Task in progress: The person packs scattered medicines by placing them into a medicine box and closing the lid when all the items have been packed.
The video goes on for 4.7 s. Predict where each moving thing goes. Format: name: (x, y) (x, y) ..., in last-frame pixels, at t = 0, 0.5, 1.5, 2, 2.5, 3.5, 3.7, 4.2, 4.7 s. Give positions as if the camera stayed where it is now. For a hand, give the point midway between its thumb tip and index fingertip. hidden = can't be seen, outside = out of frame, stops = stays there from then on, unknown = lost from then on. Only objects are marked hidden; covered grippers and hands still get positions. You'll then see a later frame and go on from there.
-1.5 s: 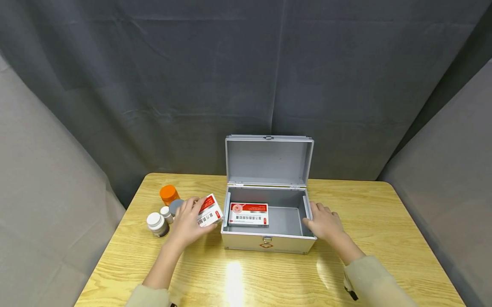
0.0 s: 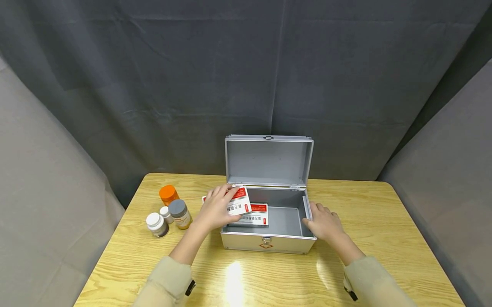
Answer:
red and white medicine carton: (228, 203) (233, 202) (249, 200) (250, 201) (254, 201) (250, 206) stops
left hand: (248, 201) (252, 200) (269, 201) (271, 201) (272, 202) (269, 207) (268, 207) (267, 209) (267, 211)

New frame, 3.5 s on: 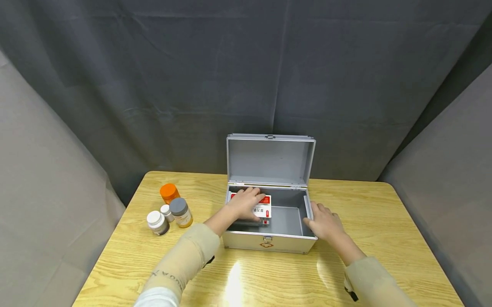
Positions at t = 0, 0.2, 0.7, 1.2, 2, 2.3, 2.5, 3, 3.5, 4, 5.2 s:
left hand: (270, 206) (269, 206) (268, 208) (267, 210) (268, 212) (267, 212) (267, 212) (266, 213) (267, 212) (267, 210) (254, 209)

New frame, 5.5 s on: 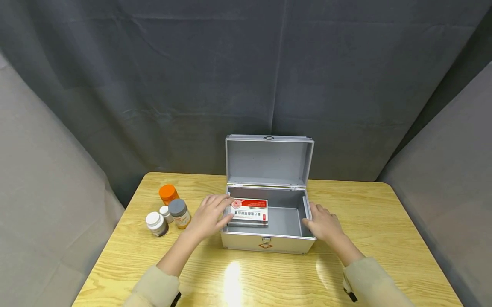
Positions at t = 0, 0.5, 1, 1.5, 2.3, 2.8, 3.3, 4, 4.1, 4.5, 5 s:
gray-capped pill bottle: (180, 214) (180, 214) (180, 214) (180, 214) (180, 213) (181, 213) (183, 214) (190, 210) (191, 208) (197, 202) (211, 196)
left hand: (240, 206) (217, 204) (203, 202) (198, 203) (195, 204) (195, 204) (198, 206) (205, 202) (206, 200) (212, 195) (225, 189)

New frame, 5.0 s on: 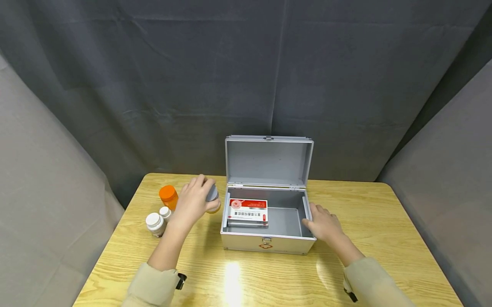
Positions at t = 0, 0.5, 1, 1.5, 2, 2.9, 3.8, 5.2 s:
gray-capped pill bottle: (211, 197) (231, 193) (250, 195) (264, 199) (275, 202) (278, 205) stops
left hand: (225, 190) (246, 188) (265, 190) (279, 193) (290, 197) (293, 199) stops

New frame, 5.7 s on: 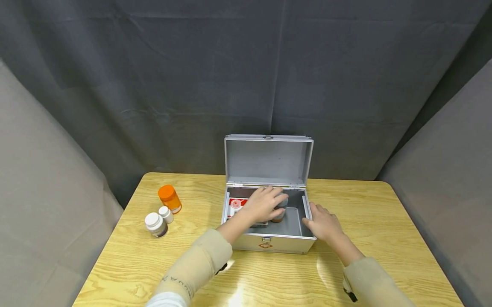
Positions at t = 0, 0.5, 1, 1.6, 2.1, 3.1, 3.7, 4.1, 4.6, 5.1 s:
left hand: (292, 201) (283, 201) (264, 199) (229, 197) (203, 191) (186, 188) (184, 189) (184, 188) (187, 189) (192, 187)

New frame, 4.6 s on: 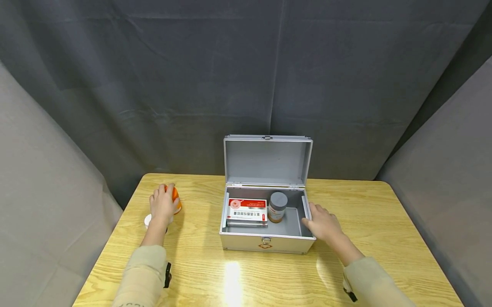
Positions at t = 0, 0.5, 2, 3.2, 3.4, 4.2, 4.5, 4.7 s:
orange pill bottle: (171, 199) (177, 195) (209, 184) (255, 195) (261, 198) (278, 210) (282, 214) (284, 217)
left hand: (187, 190) (191, 187) (224, 177) (271, 190) (276, 194) (293, 206) (297, 209) (299, 211)

